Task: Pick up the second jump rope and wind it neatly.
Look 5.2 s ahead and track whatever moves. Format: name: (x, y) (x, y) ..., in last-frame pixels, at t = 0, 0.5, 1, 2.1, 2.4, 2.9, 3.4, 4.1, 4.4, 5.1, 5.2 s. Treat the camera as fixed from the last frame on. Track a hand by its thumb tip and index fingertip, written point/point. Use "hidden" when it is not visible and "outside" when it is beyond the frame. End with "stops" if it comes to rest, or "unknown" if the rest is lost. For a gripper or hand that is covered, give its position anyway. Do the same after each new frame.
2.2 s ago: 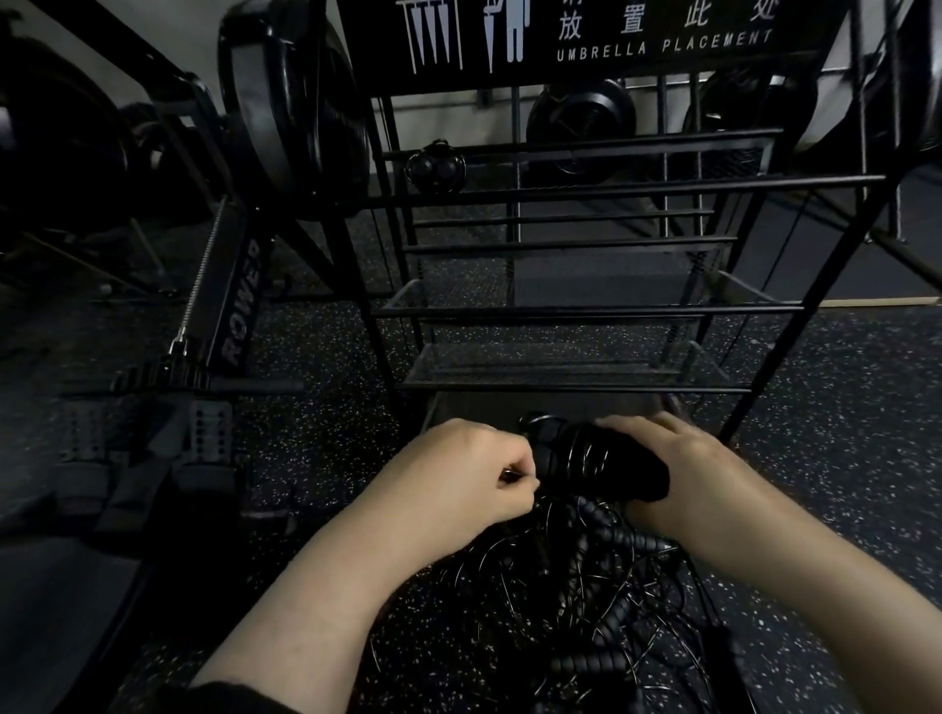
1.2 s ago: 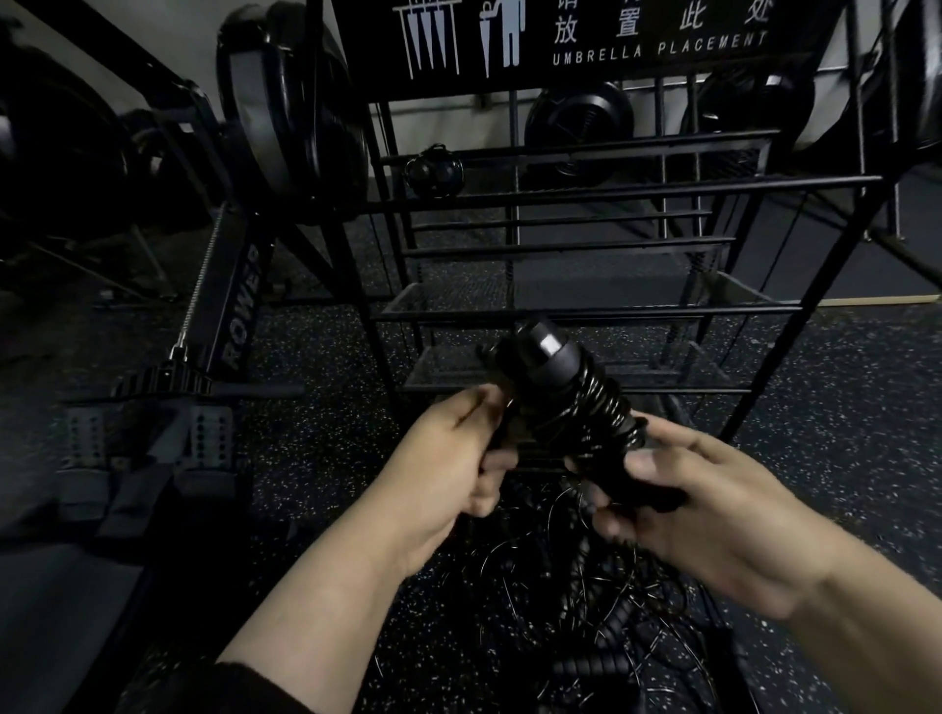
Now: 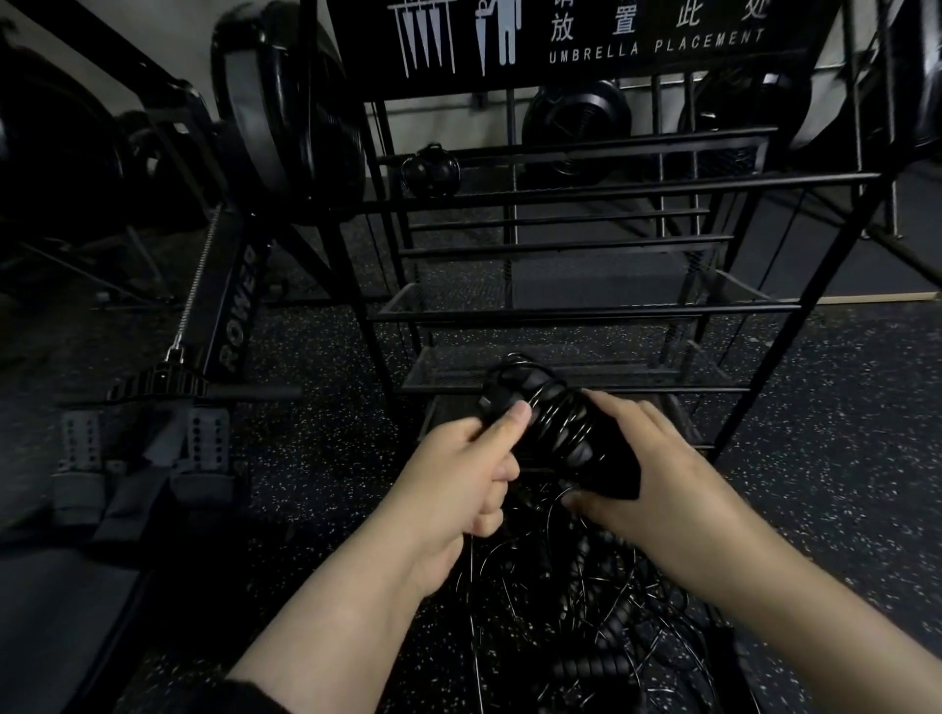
black jump rope with foam handles: (567, 427) (592, 423) (555, 455) (583, 446) (591, 441) (586, 456) (577, 476) (558, 477) (563, 489) stops
left hand: (528, 403)/(526, 438) (550, 412)/(541, 455) (562, 419)/(563, 453) (565, 434)/(556, 461) (544, 407)/(556, 447) (560, 431)/(552, 374) (562, 427)/(568, 408) (555, 420)/(567, 407) (570, 440)/(563, 406) (533, 447)/(556, 418) (538, 441)/(560, 413)
right hand: (559, 499)/(569, 388) (568, 474)/(572, 413) (583, 472)/(561, 396) (564, 483)/(566, 404) (565, 477)/(580, 392) (560, 490)/(569, 398) (544, 505)/(569, 445) (562, 490)/(569, 475) (575, 486)/(571, 480) (588, 466)/(572, 479) (589, 466)/(572, 477)

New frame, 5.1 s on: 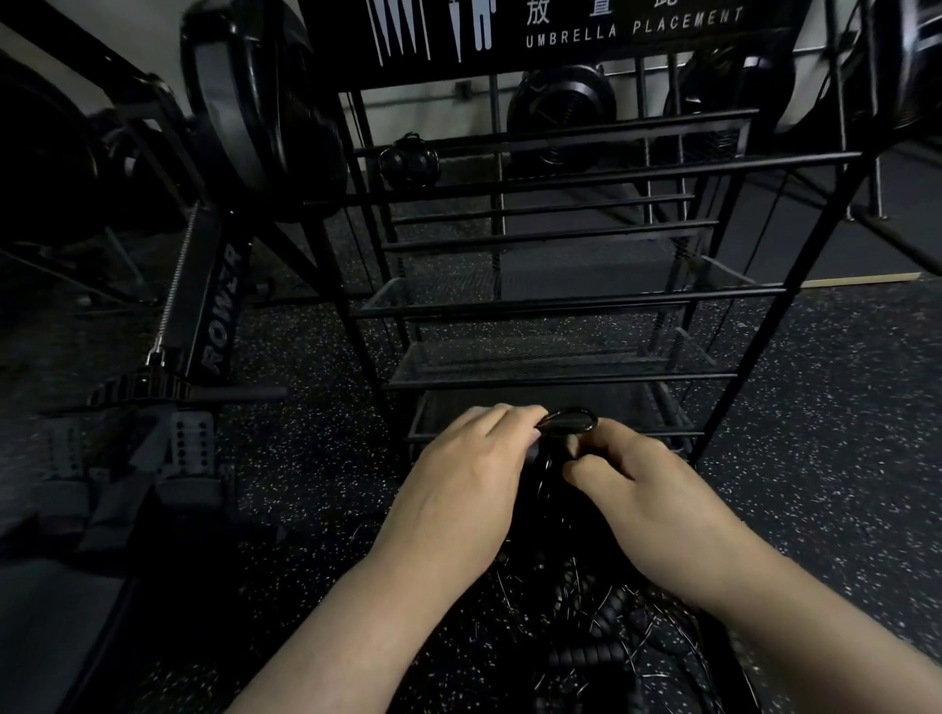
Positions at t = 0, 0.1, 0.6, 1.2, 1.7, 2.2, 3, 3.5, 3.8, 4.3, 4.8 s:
black jump rope with foam handles: (548, 483) (549, 483) (548, 504) (554, 432) (564, 434) (545, 432) (560, 432) (561, 428) (542, 438) (539, 416) (539, 424)
left hand: (515, 440)/(539, 411) (520, 434)/(542, 405) (494, 396)/(530, 400) (492, 379)/(516, 360) (497, 394)/(507, 421) (476, 369)/(501, 352) (533, 415)/(516, 345) (512, 411)/(519, 336) (497, 405)/(512, 371) (507, 396)/(526, 364) (506, 390)/(515, 349)
right hand: (570, 458)/(554, 471) (572, 458)/(555, 470) (532, 477)/(515, 480) (533, 472)/(553, 346) (532, 475)/(548, 351) (508, 491)/(558, 386) (525, 476)/(559, 388) (529, 473)/(556, 369) (513, 476)/(547, 374) (548, 431)/(552, 374) (535, 444)/(537, 389)

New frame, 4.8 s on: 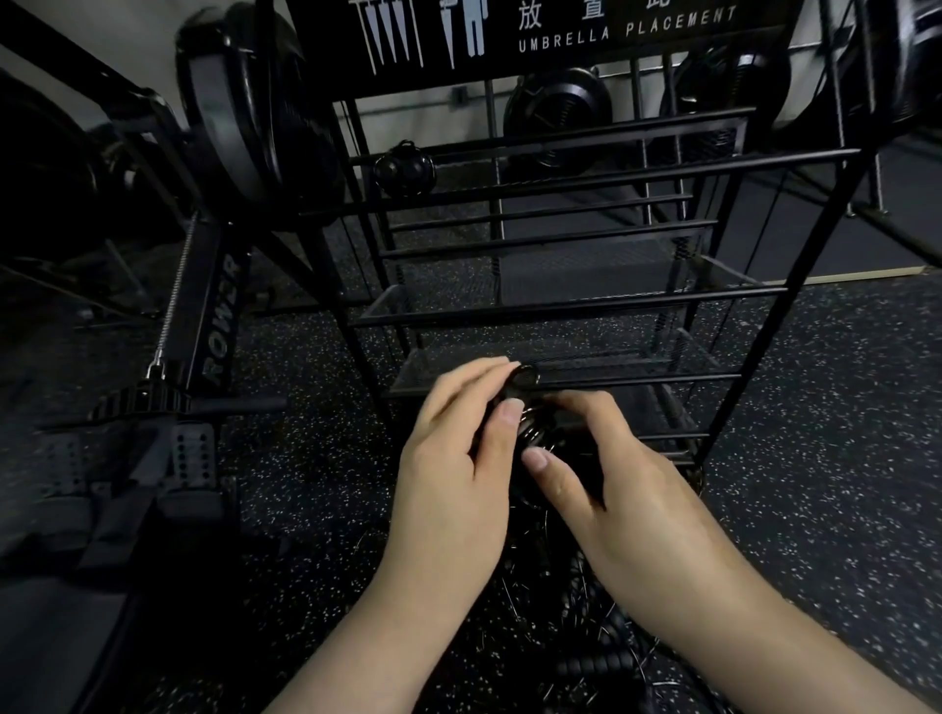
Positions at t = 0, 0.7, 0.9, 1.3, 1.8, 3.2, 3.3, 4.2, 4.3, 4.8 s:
black jump rope with foam handles: (539, 434) (555, 507) (558, 507) (559, 518) (562, 518) (550, 537) (551, 547) (530, 426) (533, 429) (508, 434)
left hand: (504, 400)/(513, 357) (518, 420)/(540, 389) (524, 423)/(548, 394) (520, 434)/(550, 425) (520, 439)/(555, 435) (536, 422)/(554, 447) (530, 426)/(524, 414) (488, 380)/(511, 372) (503, 397)/(541, 402) (452, 377)/(505, 394)
right hand: (535, 456)/(537, 399) (559, 430)/(552, 431) (561, 432)/(555, 429) (555, 438)/(550, 438) (548, 436)/(550, 451) (527, 450)/(537, 451) (528, 463)/(534, 457) (538, 436)/(537, 420) (538, 432)/(542, 414) (508, 485)/(512, 443)

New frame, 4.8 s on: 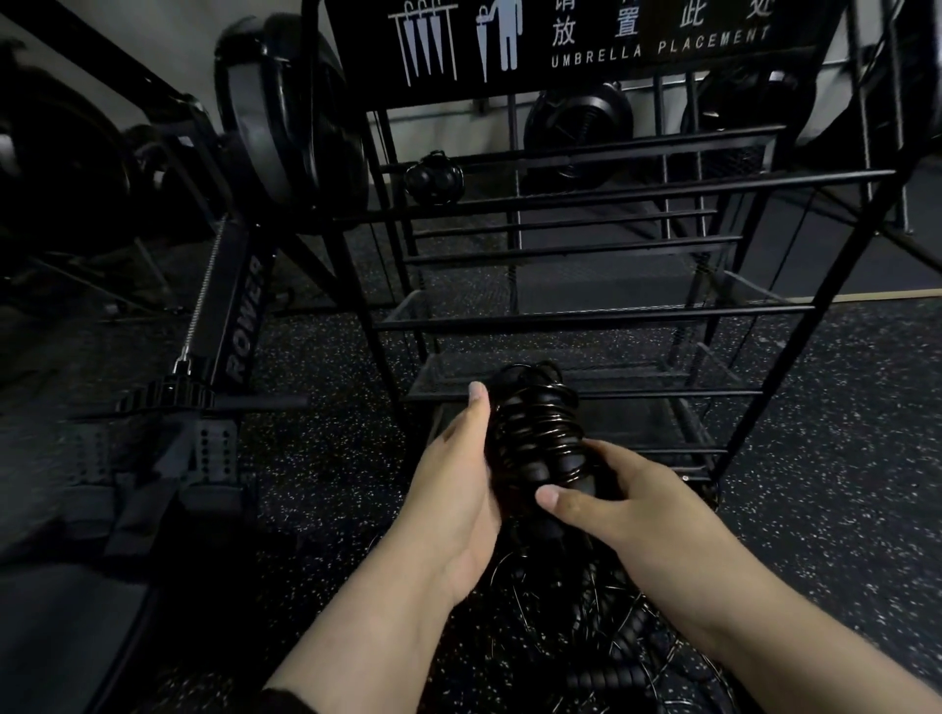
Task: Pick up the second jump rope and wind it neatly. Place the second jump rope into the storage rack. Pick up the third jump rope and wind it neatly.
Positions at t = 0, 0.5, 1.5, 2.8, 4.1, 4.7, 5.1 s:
black jump rope with foam handles: (537, 442) (525, 413) (493, 173) hidden hidden (525, 179) (525, 179)
black jump rope with foam handles: hidden hidden hidden (604, 676) (607, 618) (593, 472) (650, 457)
left hand: (484, 384)/(533, 402) (473, 340)/(517, 364) (398, 257)/(421, 267) (549, 486)/(552, 505) (557, 513)/(555, 525) (539, 480)/(544, 491) (529, 481)/(539, 500)
right hand: (537, 492)/(540, 451) (539, 464)/(528, 428) (498, 164)/(508, 164) (629, 562)/(639, 585) (584, 616)/(600, 619) (570, 458)/(576, 477) (637, 426)/(634, 439)

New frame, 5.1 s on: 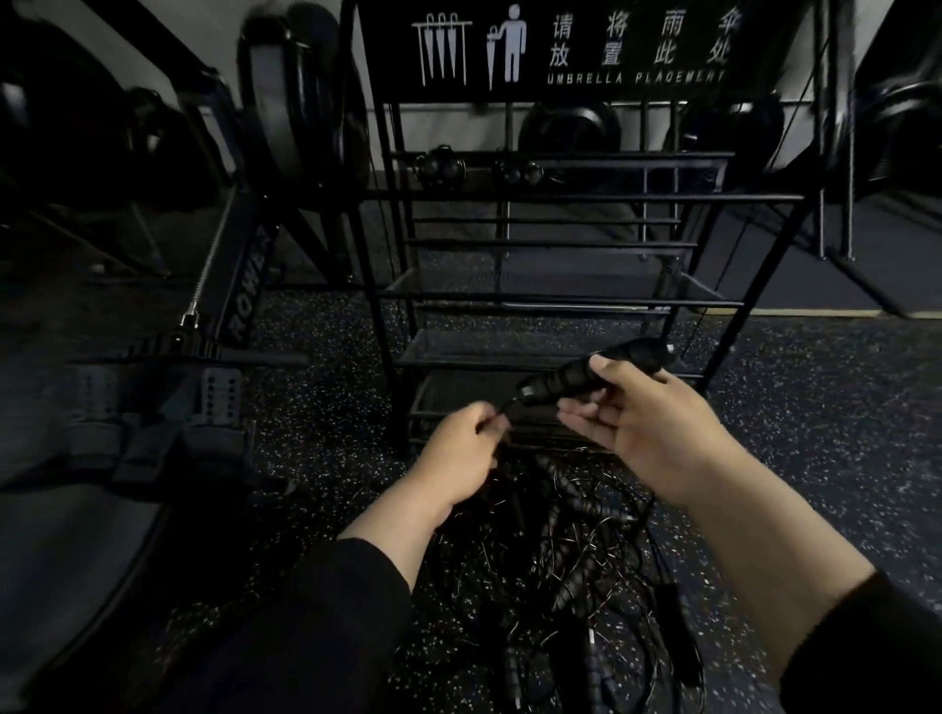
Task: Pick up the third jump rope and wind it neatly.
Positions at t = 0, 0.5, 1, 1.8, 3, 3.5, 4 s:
black jump rope with foam handles: (592, 372) (576, 385) (569, 348) (571, 374) (631, 316) (618, 329) (568, 345)
left hand: (504, 414)/(511, 430) (514, 335)/(527, 328) (505, 342)/(503, 290) (494, 317)/(523, 320) (541, 397)/(549, 390) (522, 373)/(518, 391) (494, 335)/(502, 352)
right hand: (588, 362)/(585, 374) (569, 439)/(588, 435) (538, 392)/(543, 392) (534, 428)/(528, 416) (569, 337)/(567, 333) (563, 353)/(563, 359) (537, 389)/(537, 389)

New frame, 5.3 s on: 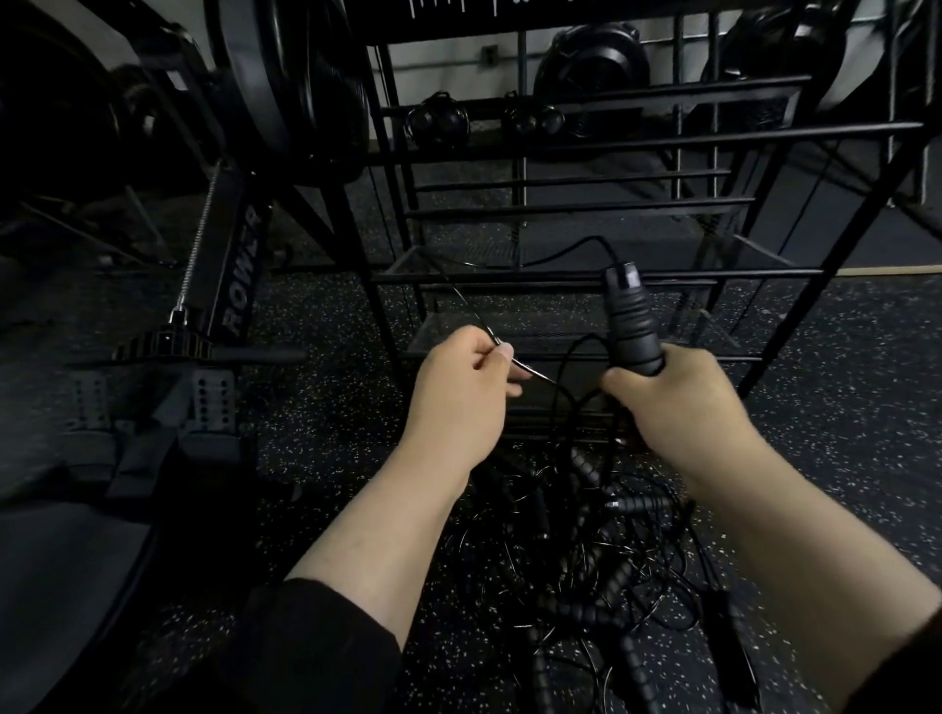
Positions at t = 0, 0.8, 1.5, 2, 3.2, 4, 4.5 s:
black jump rope with foam handles: (633, 331) (605, 345) (672, 280) (728, 253) (559, 362) (625, 335) (618, 318)
left hand: (502, 345)/(512, 365) (447, 286)/(473, 301) (556, 372)/(566, 327) (516, 336)/(536, 287) (518, 338)/(541, 298) (533, 334)/(572, 330) (514, 385)/(547, 366)
right hand: (604, 373)/(615, 388) (580, 394)/(587, 391) (602, 336)/(610, 329) (649, 304)/(661, 304) (526, 418)/(535, 418) (570, 382)/(572, 377) (557, 362)/(555, 366)

